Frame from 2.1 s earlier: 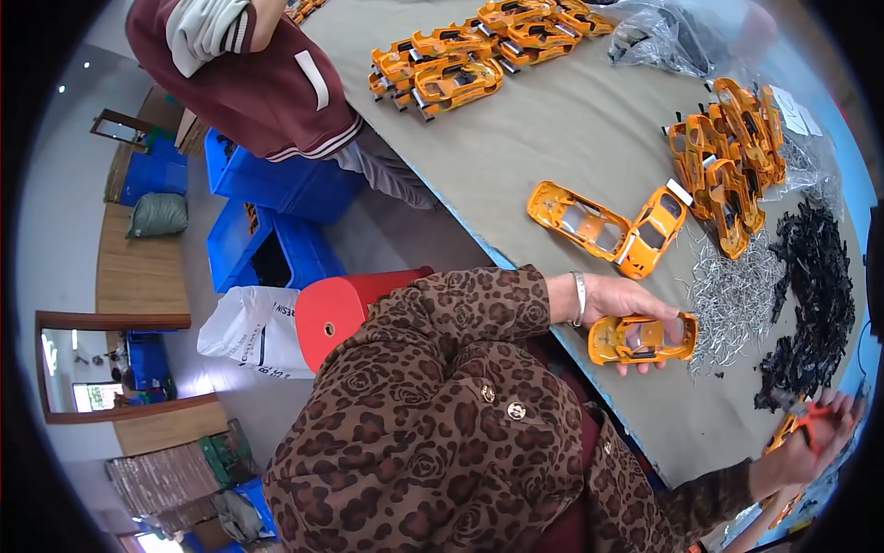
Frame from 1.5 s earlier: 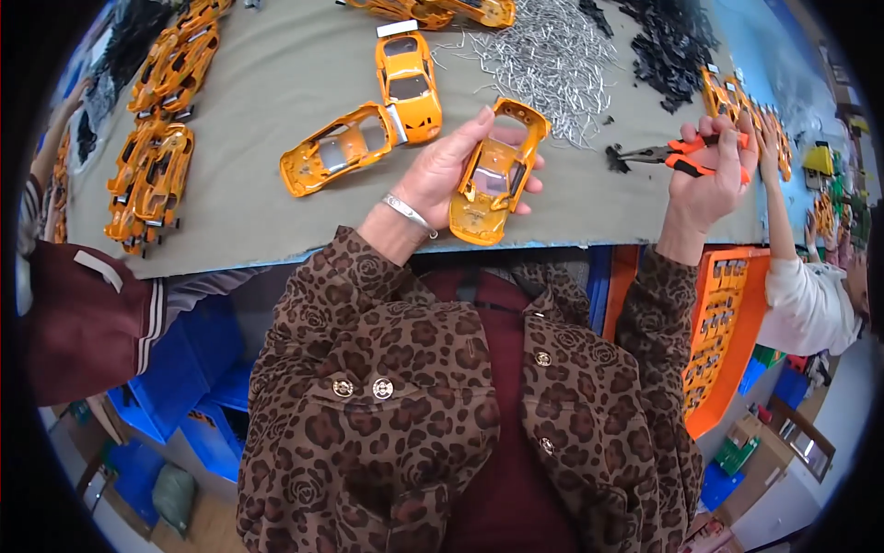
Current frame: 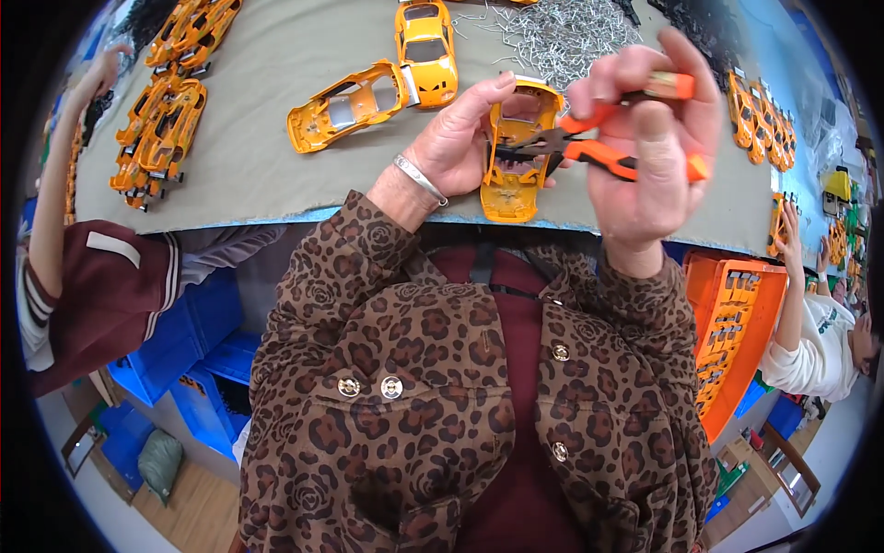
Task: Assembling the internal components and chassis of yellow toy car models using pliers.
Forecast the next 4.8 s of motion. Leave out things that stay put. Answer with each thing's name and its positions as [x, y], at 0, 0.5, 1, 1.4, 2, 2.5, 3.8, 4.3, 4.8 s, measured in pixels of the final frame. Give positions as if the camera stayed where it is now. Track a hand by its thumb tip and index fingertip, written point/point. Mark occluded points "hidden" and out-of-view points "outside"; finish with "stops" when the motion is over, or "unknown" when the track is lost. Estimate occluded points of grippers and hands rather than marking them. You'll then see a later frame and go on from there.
yellow toy car shell: [519, 152] [518, 151] [507, 149] [508, 152] [502, 145] [460, 112] outside stops
yellow toy car shell: [425, 50] [425, 50] [425, 50] [425, 50] [425, 50] [425, 50] [440, 7] [491, 150] [495, 128]
orange-handled pliers: [564, 140] [557, 141] [543, 140] [547, 131] [543, 182] [676, 215] [734, 92] [716, 104] [717, 139]
small black plastic part: [511, 152] [521, 166] [493, 156] [497, 166] [509, 184] [458, 123] outside stops
small black plastic part: hidden hidden hidden hidden hidden hidden hidden [685, 153] [707, 180]
left hand: [499, 68]/[555, 97] [502, 72]/[557, 93] [487, 73]/[540, 88] [496, 81]/[552, 101] [495, 62]/[548, 96] [403, 15]/[476, 39] [465, 44]/outside [495, 64]/[559, 125] [490, 44]/[561, 99]
right hand: [663, 114]/[671, 30] [629, 89]/[639, 4] [599, 83]/[610, 22] [667, 83]/[655, 17] [592, 213]/[663, 150] [719, 356]/[801, 227] [790, 96]/[802, 89] [773, 96]/[774, 83] [791, 134]/[785, 102]

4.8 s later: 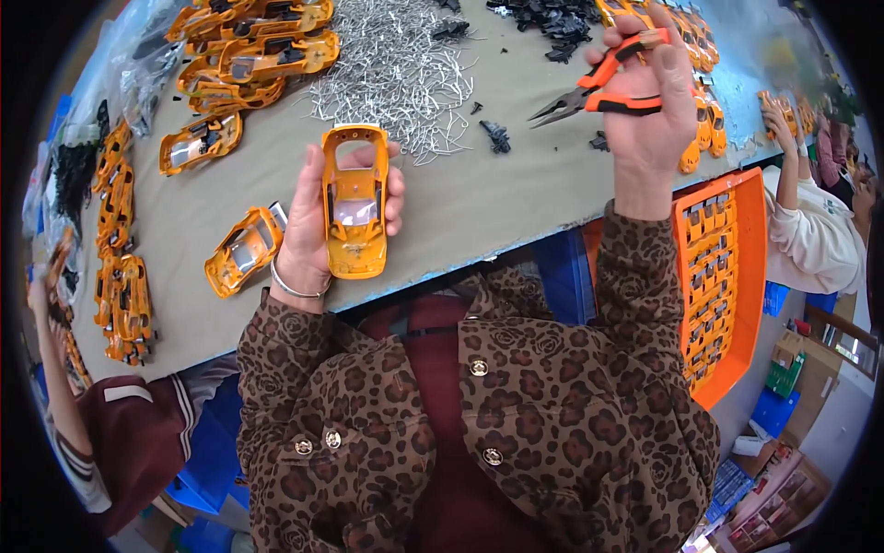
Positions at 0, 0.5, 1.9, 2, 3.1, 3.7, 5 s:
yellow toy car shell: [355, 202] [360, 198] [383, 182] [384, 182] [380, 185] [380, 175] [265, 130]
yellow toy car shell: [245, 250] [245, 250] [245, 250] [245, 250] [245, 250] [245, 250] [267, 258]
orange-handled pliers: [581, 98] [528, 113] [382, 165] [383, 167] [356, 161] [345, 252] [604, 138]
small black plastic part: [495, 135] [495, 135] [386, 171] [387, 172] [397, 182] [382, 187] [278, 125]
left hand: [302, 140]/[396, 145] [303, 139]/[400, 142] [314, 121]/[394, 123] [315, 122]/[394, 122] [309, 133]/[379, 114] [313, 124]/[374, 124] [261, 235]/[254, 216]
right hand: [673, 44]/[656, 4] [665, 73]/outside [508, 78]/outside [497, 81]/outside [303, 54]/[310, 6] [383, 263]/[435, 135] [720, 122]/[703, 56]

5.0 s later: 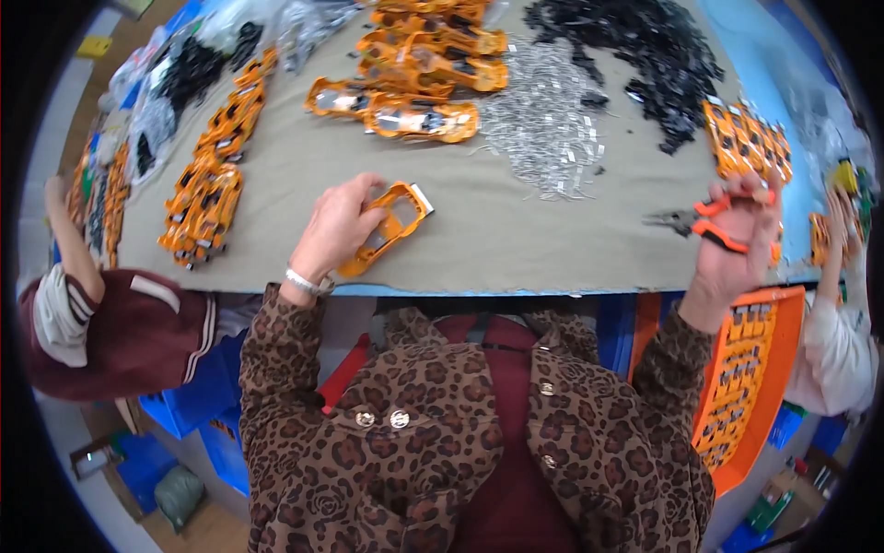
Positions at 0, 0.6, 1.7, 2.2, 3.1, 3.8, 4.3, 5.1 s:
yellow toy car shell: [384, 228] [501, 236] [514, 228] [515, 219] [514, 223] [512, 216] [509, 210] [507, 204]
orange-handled pliers: [691, 221] [641, 86] [676, 133] [671, 141] [579, 191] [524, 194] [515, 192] [506, 235]
small black plastic part: hidden [595, 106] [634, 168] [639, 173] [525, 214] [504, 215] stops
left hand: [380, 208]/[378, 190] [502, 199]/[532, 212] [506, 191]/[537, 202] [490, 153]/[542, 188] [493, 144]/[539, 173] [493, 141]/[535, 168] [486, 134]/[531, 153] [487, 126]/[533, 152]
right hand: [773, 220]/[770, 170] [697, 56]/[701, 41] [725, 87]/[707, 51] [736, 111]/[716, 62] [698, 165]/[687, 94] [620, 162]/[607, 84] [577, 100]/[557, 40] [573, 259]/[629, 193]

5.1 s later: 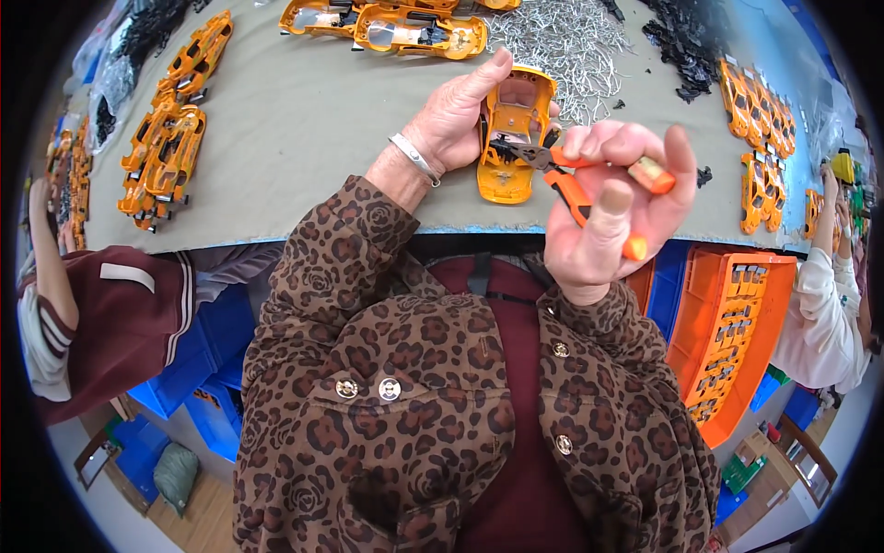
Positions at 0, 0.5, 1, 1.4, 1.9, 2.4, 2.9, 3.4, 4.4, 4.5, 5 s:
yellow toy car shell: [514, 135] [507, 156] [379, 121] [396, 104] [437, 103] stops
orange-handled pliers: [544, 160] [560, 191] [597, 163] [627, 168] [640, 160] stops
small black plastic part: [508, 148] [501, 162] [387, 129] [411, 104] [452, 106] stops
left hand: [497, 47]/[546, 81] [501, 81]/[530, 112] [303, 95]/[340, 74] [338, 115]/[331, 83] [354, 97]/[357, 63] [543, 151]/[562, 166] [526, 141]/[549, 154] [244, 50]/[258, 34] outside outside unknown
right hand: [622, 196]/[683, 130] [679, 330]/[757, 164] [567, 191]/[584, 137] [604, 155]/[612, 127] [647, 92]/[647, 73] [610, 112]/[617, 106] [702, 187]/[704, 169] [688, 146]/[689, 131] [691, 153]/[689, 143] stops

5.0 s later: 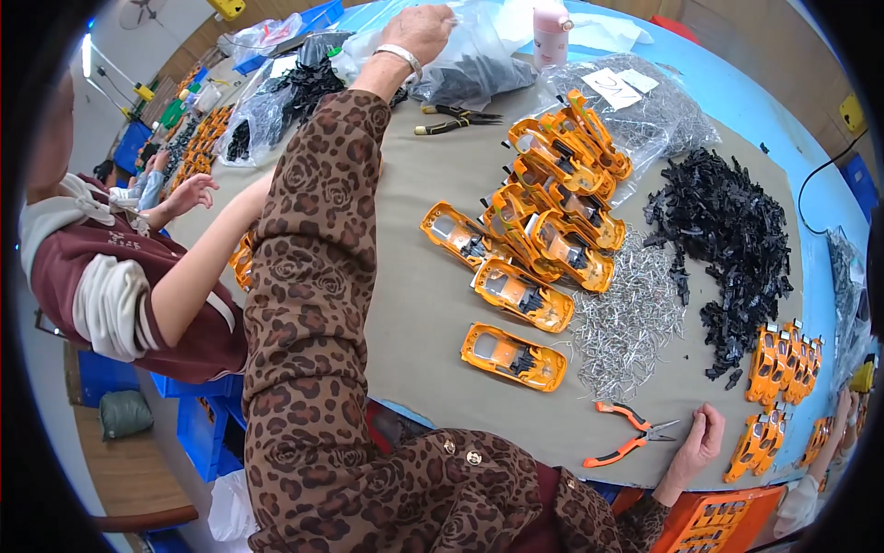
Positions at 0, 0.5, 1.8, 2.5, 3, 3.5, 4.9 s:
yellow toy car shell: [514, 358] [514, 358] [524, 364] [543, 406] [566, 412] stops
clear plastic bag of dark parts: [470, 62] [479, 98] [434, 124] stops
small bent metal wire: hidden hidden hidden [618, 362] [621, 382] [631, 388] [588, 393]
left hand: [452, 24]/[440, 17] [493, 99]/[471, 73] [521, 388]/[532, 339] [558, 386]/[580, 385] [582, 384]/[618, 393] [587, 404]/[595, 381] [579, 393]/[592, 376]
right hand: [702, 417]/[704, 409] [702, 416]/[704, 410] [602, 456]/[615, 417] [623, 363]/[624, 354] [630, 384]/[630, 374] [638, 396]/[643, 386] [576, 420]/[594, 402]

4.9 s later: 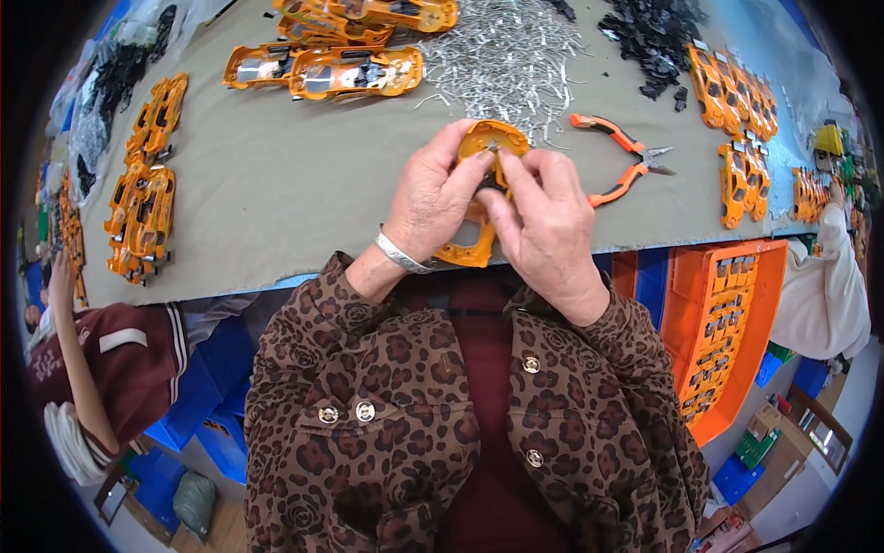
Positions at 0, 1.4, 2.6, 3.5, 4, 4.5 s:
yellow toy car shell: [478, 194] [435, 194] [435, 175] [236, 199] [221, 193] [200, 215]
orange-handled pliers: [642, 159] [513, 138] [473, 164] [624, 166] stops
small black plastic part: hidden [448, 183] [448, 164] hidden hidden hidden
small bent metal wire: [493, 148] [459, 178] [427, 180] hidden hidden hidden
left hand: [485, 157]/[491, 132] [468, 161]/[482, 152] [460, 140]/[476, 125] [236, 177]/[232, 136] [210, 184]/[200, 166] [206, 212]/[175, 197]
right hand: [499, 191]/[506, 154] [679, 67]/[564, 21] [571, 169]/[530, 67] [572, 178]/[594, 124] stops

